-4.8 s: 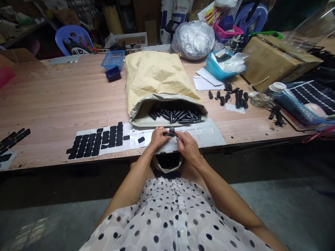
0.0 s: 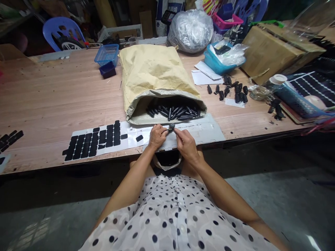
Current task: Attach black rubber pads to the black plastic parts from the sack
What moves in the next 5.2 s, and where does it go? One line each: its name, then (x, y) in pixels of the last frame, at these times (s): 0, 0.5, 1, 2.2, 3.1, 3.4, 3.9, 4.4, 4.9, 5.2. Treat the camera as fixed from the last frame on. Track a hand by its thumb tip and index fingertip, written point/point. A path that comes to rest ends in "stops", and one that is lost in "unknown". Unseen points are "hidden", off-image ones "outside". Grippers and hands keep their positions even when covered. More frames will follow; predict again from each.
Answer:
small hammer with black grip: (176, 132) (220, 119) (220, 120) (218, 120) (223, 119) (182, 135) (182, 134) (206, 122) (219, 121) (219, 121)
long black plastic part: hidden hidden hidden (169, 121) (173, 133) (172, 132) (173, 132) (174, 132) stops
left hand: (166, 131)/(169, 132) (166, 130)/(169, 131) (170, 149)/(172, 148) (168, 123)/(169, 118) (172, 134)/(171, 132) (172, 134)/(172, 132) stops
right hand: (178, 134)/(171, 128) (220, 122)/(218, 116) (218, 122)/(217, 117) (216, 123)/(215, 117) (220, 123)/(220, 114) (183, 137)/(178, 130) (182, 137)/(176, 130) (205, 126)/(202, 118) (218, 125)/(216, 119) (217, 124)/(217, 119)

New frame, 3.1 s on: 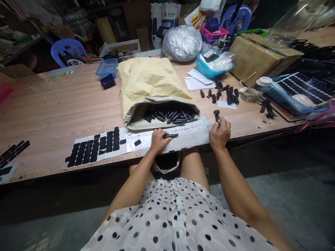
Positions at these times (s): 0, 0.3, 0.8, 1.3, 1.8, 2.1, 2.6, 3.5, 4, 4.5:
small hammer with black grip: (218, 120) (178, 138) (178, 136) (202, 124) (215, 123) (215, 123) (214, 122) (212, 123) (213, 122) (176, 135)
long black plastic part: hidden hidden hidden hidden hidden hidden hidden (163, 129) (166, 134) (167, 134)
left hand: (170, 138)/(169, 136) (170, 137)/(170, 136) (171, 137)/(171, 135) (170, 138)/(171, 135) (170, 138)/(171, 136) (170, 139)/(171, 137) (167, 161)/(170, 157) (160, 132)/(161, 131) (164, 137)/(165, 134) (167, 137)/(167, 135)
right hand: (215, 124)/(215, 116) (180, 139)/(174, 133) (179, 139)/(173, 133) (201, 128)/(197, 121) (214, 126)/(212, 121) (213, 126)/(213, 121) (212, 126)/(212, 120) (211, 126)/(211, 121) (213, 126)/(212, 120) (177, 136)/(172, 130)

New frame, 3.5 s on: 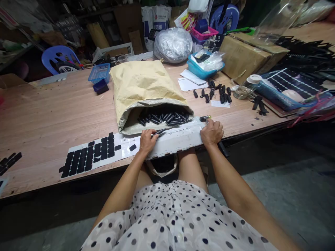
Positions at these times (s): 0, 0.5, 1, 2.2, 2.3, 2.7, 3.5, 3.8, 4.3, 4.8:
small hammer with black grip: (207, 123) (208, 122) (172, 137) (213, 121) (212, 122) (211, 122) (211, 122) (211, 122) (211, 122) (214, 121)
long black plastic part: (159, 132) (162, 137) (163, 137) (165, 138) (165, 138) (168, 148) hidden hidden hidden hidden
long black plastic part: hidden hidden hidden hidden hidden hidden hidden (142, 119) (163, 138) (165, 139)
left hand: (156, 135)/(157, 134) (161, 140)/(161, 137) (163, 140)/(164, 138) (164, 141)/(164, 138) (164, 140)/(164, 138) (166, 150)/(166, 147) (144, 121)/(143, 120) (144, 125)/(142, 123) (162, 141)/(163, 136) (163, 140)/(163, 138)
right hand: (206, 126)/(206, 121) (208, 126)/(207, 120) (172, 138)/(167, 132) (214, 125)/(211, 120) (212, 125)/(211, 120) (211, 125)/(210, 120) (210, 126)/(209, 120) (210, 125)/(209, 120) (210, 125)/(209, 120) (210, 125)/(210, 117)

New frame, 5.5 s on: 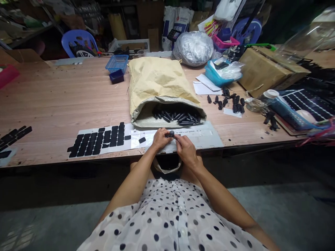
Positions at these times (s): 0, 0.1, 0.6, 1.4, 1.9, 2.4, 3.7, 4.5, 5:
small hammer with black grip: (176, 139) (178, 138) (196, 130) (220, 128) (220, 128) (218, 128) (185, 134) (183, 136) (219, 128)
long black plastic part: (170, 135) (171, 136) (173, 136) (178, 147) hidden hidden hidden hidden hidden
left hand: (170, 138)/(172, 137) (171, 138)/(172, 136) (172, 139)/(172, 136) (175, 148)/(176, 147) (169, 168)/(171, 162) (181, 126)/(183, 124) (173, 137)/(173, 135) (172, 137)/(173, 136) (172, 134)/(173, 136)
right hand: (178, 140)/(173, 135) (180, 140)/(174, 134) (197, 133)/(192, 127) (219, 131)/(219, 126) (218, 130)/(219, 126) (217, 130)/(217, 126) (184, 136)/(180, 132) (186, 138)/(180, 132) (219, 131)/(218, 126)

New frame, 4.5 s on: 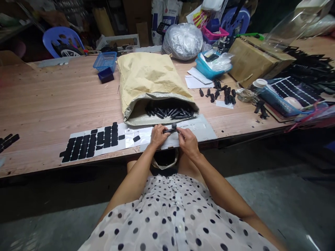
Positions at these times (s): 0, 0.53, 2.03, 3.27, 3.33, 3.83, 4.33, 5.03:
small hammer with black grip: (178, 131) (213, 120) (210, 121) (197, 124) (193, 126) (173, 136) (179, 131) (172, 136)
left hand: (167, 133)/(168, 132) (167, 130)/(168, 132) (156, 117)/(159, 117) (167, 135)/(167, 132) stops
right hand: (181, 133)/(174, 127) (212, 124)/(211, 119) (209, 123)/(209, 119) (200, 126)/(198, 119) (193, 129)/(189, 122) (175, 137)/(168, 131) (180, 133)/(174, 128) (175, 137)/(168, 132)

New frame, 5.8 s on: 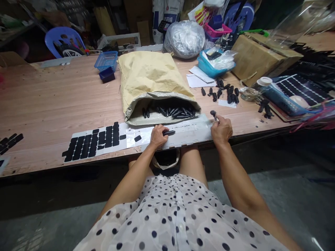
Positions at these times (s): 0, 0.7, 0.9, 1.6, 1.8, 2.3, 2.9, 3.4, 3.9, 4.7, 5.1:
small hammer with black grip: (216, 119) (215, 119) (215, 119) (215, 119) (215, 119) (216, 119) (215, 119) (215, 119) (190, 127) (177, 132) (189, 127)
long black plastic part: (169, 133) (167, 125) (163, 133) (168, 155) (168, 157) hidden hidden hidden hidden hidden hidden
long black plastic part: hidden hidden hidden hidden hidden hidden (146, 114) (165, 132) (167, 132) stops
left hand: (165, 136)/(169, 132) (165, 127)/(166, 125) (163, 130)/(164, 132) (169, 154)/(168, 155) (167, 157)/(168, 157) (171, 161)/(168, 160) (143, 113)/(141, 115) (166, 134)/(166, 132) (168, 134)/(167, 132) stops
right hand: (216, 123)/(213, 116) (214, 122)/(213, 116) (214, 122)/(213, 117) (215, 122)/(215, 117) (214, 122)/(214, 117) (214, 122)/(215, 117) (212, 122)/(213, 117) (214, 122)/(213, 117) (189, 129)/(187, 123) (178, 134)/(172, 129) (188, 130)/(184, 124)

